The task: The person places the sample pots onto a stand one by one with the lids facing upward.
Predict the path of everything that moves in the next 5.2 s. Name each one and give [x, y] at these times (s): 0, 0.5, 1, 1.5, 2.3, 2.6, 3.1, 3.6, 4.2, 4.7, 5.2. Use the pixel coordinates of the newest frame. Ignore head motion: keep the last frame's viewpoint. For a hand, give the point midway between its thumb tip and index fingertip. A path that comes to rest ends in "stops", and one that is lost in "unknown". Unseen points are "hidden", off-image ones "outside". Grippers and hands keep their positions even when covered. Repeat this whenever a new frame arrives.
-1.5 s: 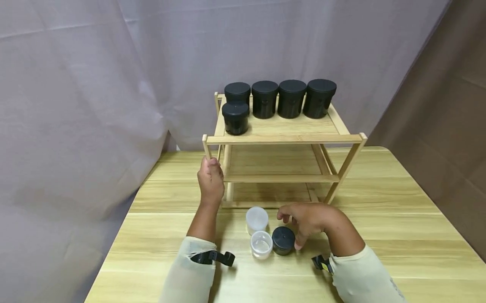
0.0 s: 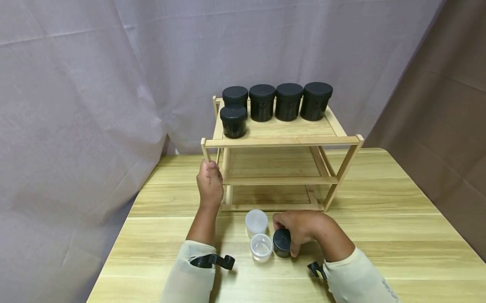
small black lidded pot: [282, 242] [284, 237] [283, 236] [282, 226] [278, 219] [276, 219] [274, 212] [274, 212] [272, 204] [269, 198] [273, 193]
right hand: [295, 244] [295, 238] [294, 237] [288, 228] [284, 220] [282, 220] [280, 214] [279, 214] [278, 203] [275, 197] [279, 191]

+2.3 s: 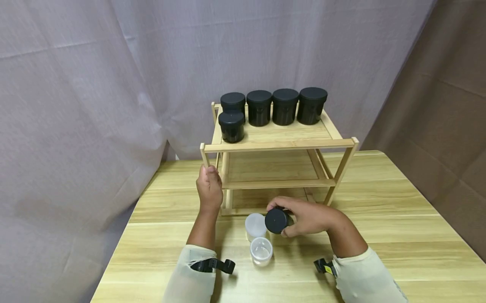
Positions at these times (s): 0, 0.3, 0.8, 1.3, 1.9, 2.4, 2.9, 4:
small black lidded pot: [277, 221] [275, 221] [273, 215] [273, 214] [270, 207] [267, 201] [271, 196] [275, 151]
right hand: [283, 222] [281, 223] [278, 217] [278, 216] [276, 206] [273, 200] [277, 194] [281, 145]

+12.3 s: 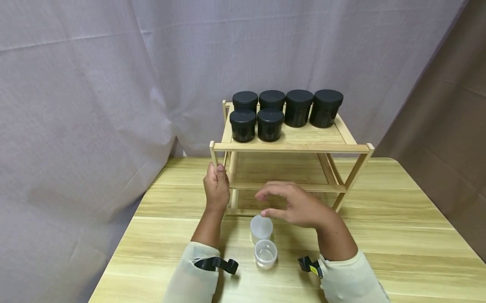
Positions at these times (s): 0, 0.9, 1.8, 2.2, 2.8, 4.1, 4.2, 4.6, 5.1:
right hand: [266, 207] [270, 216] [271, 219] [272, 223] [271, 227] [270, 230] [270, 230] [270, 227] [273, 224]

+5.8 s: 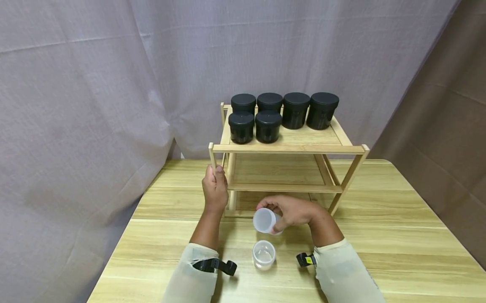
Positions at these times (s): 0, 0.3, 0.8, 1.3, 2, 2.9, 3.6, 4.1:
frosted white lidded pot: [266, 221] [266, 222] [268, 218] [271, 214] [274, 206] [283, 186] [292, 176] [293, 172]
right hand: [273, 222] [273, 223] [274, 218] [276, 215] [279, 207] [288, 181] [299, 169] [300, 164]

